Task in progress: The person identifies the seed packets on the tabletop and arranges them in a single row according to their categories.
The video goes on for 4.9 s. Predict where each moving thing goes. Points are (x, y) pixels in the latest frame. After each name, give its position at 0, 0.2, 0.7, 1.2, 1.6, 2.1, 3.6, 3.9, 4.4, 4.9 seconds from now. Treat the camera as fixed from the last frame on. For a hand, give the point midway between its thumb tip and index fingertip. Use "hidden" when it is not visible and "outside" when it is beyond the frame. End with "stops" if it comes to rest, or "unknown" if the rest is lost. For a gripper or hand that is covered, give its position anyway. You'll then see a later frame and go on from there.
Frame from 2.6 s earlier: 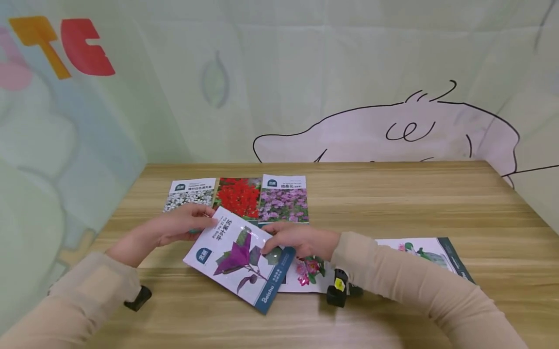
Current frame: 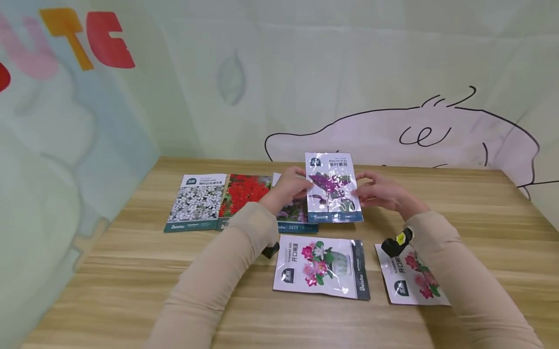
purple-leaf seed packet: (333, 186) (338, 189) (342, 197) (343, 200) stops
left hand: (300, 182) (304, 184) (309, 189) (309, 195) (303, 185) (281, 190) (265, 246) (267, 245) (272, 251) (279, 234)
right hand: (341, 187) (345, 190) (349, 200) (350, 201) (352, 202) (355, 205) (356, 242) stops

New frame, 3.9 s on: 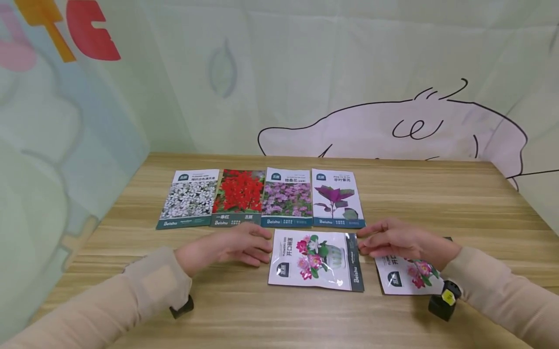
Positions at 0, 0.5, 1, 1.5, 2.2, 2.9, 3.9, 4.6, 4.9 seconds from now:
pink lotus seed packet: (315, 259) (314, 259) (310, 250) (329, 262) (337, 246) (333, 199) (366, 190) (384, 186) (386, 190)
left hand: (261, 240) (267, 247) (274, 229) (300, 224) (302, 207) (314, 200) (334, 189) (354, 189) (357, 192)
right hand: (348, 237) (344, 236) (347, 236) (330, 253) (327, 237) (324, 193) (366, 178) (384, 179) (385, 185)

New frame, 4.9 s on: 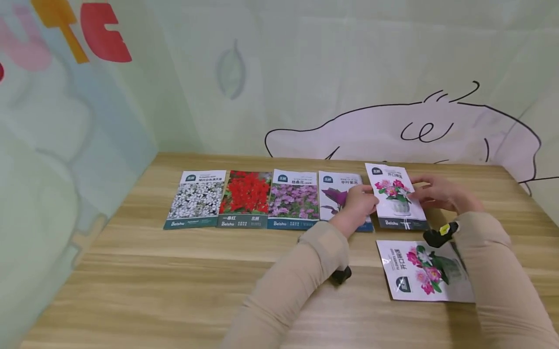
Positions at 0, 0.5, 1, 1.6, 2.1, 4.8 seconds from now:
pink lotus seed packet: (429, 269) (429, 269) (429, 269) (429, 269) (429, 269) (422, 229)
left hand: (364, 194) (366, 198) (377, 191) (359, 214) (355, 239) (383, 212)
right hand: (393, 188) (395, 192) (395, 193) (422, 215) (460, 245) unknown

